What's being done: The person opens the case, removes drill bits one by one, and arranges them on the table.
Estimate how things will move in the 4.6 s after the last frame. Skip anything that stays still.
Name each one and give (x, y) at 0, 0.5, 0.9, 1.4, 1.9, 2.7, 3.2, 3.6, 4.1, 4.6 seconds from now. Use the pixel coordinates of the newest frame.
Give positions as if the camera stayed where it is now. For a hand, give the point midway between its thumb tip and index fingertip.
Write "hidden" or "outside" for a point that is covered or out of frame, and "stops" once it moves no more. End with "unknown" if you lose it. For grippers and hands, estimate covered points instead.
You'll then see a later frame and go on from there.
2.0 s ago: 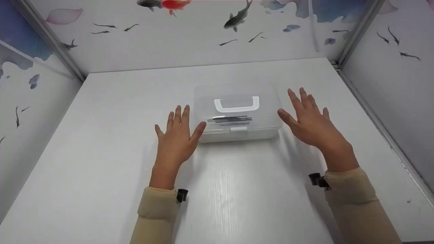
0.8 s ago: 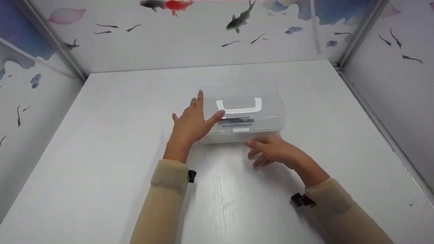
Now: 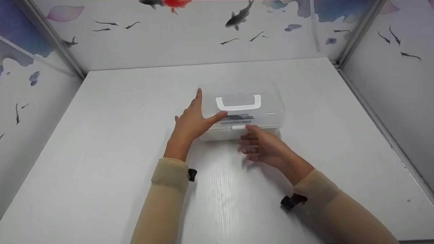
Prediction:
right hand: (247, 133) (247, 133) (246, 133) (247, 134) (248, 134) (248, 144) (258, 148) (265, 146) (280, 134) (276, 123)

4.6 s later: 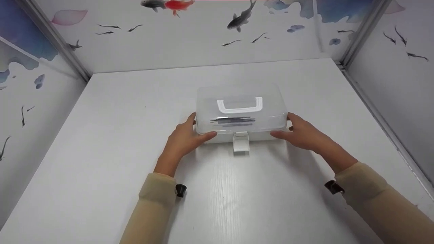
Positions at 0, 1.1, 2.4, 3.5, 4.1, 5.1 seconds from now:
clear plastic case with white base and handle: (242, 115) (242, 115) (242, 111) (243, 110) (242, 107) (240, 101)
left hand: (209, 124) (209, 126) (212, 113) (214, 118) stops
right hand: (278, 125) (275, 123) (278, 108) (281, 99) (280, 90) (277, 74)

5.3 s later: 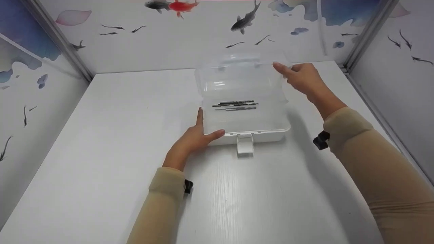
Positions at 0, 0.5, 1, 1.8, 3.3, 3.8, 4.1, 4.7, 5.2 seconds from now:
right hand: (282, 70) (281, 57) (277, 61) (283, 59) (280, 71) (281, 66) (279, 61) (274, 53) (262, 59)

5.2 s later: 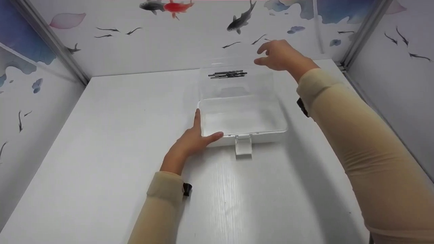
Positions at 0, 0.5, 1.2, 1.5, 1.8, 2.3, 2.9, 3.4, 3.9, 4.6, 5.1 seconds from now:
thick dark drill bit: hidden hidden hidden hidden hidden (232, 75) (234, 76) (242, 69) (255, 56) (286, 59) (299, 68)
right hand: (259, 59) (251, 68) (249, 76) (249, 76) (249, 76) (250, 76) (252, 76) (260, 65) (275, 53) (306, 58) (318, 69)

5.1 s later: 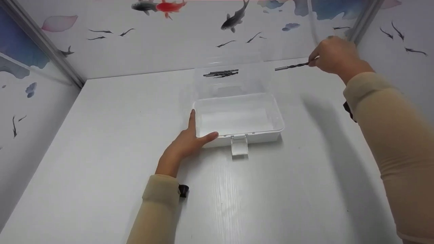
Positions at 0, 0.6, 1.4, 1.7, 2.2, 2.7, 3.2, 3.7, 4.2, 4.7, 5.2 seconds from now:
thick dark drill bit: (294, 66) (297, 79) (300, 90) (300, 92) (299, 94) (299, 95) (296, 98) stops
right hand: (313, 67) (316, 81) (316, 93) (315, 96) (315, 98) (316, 100) (317, 96) (320, 79) (312, 58) (288, 47) (268, 47)

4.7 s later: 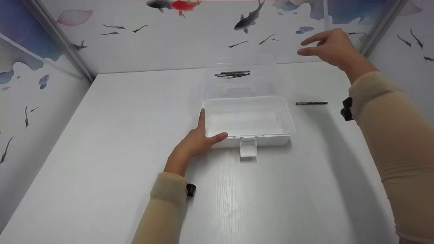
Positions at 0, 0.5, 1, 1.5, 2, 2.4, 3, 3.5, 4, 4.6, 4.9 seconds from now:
thin metal drill bit: hidden hidden hidden hidden hidden hidden hidden (235, 73) (236, 74) (238, 69) (242, 66)
right hand: (303, 50) (282, 49) (266, 60) (248, 71) (248, 73) (249, 74) (249, 75) (250, 77) (252, 76) (253, 70) (257, 67)

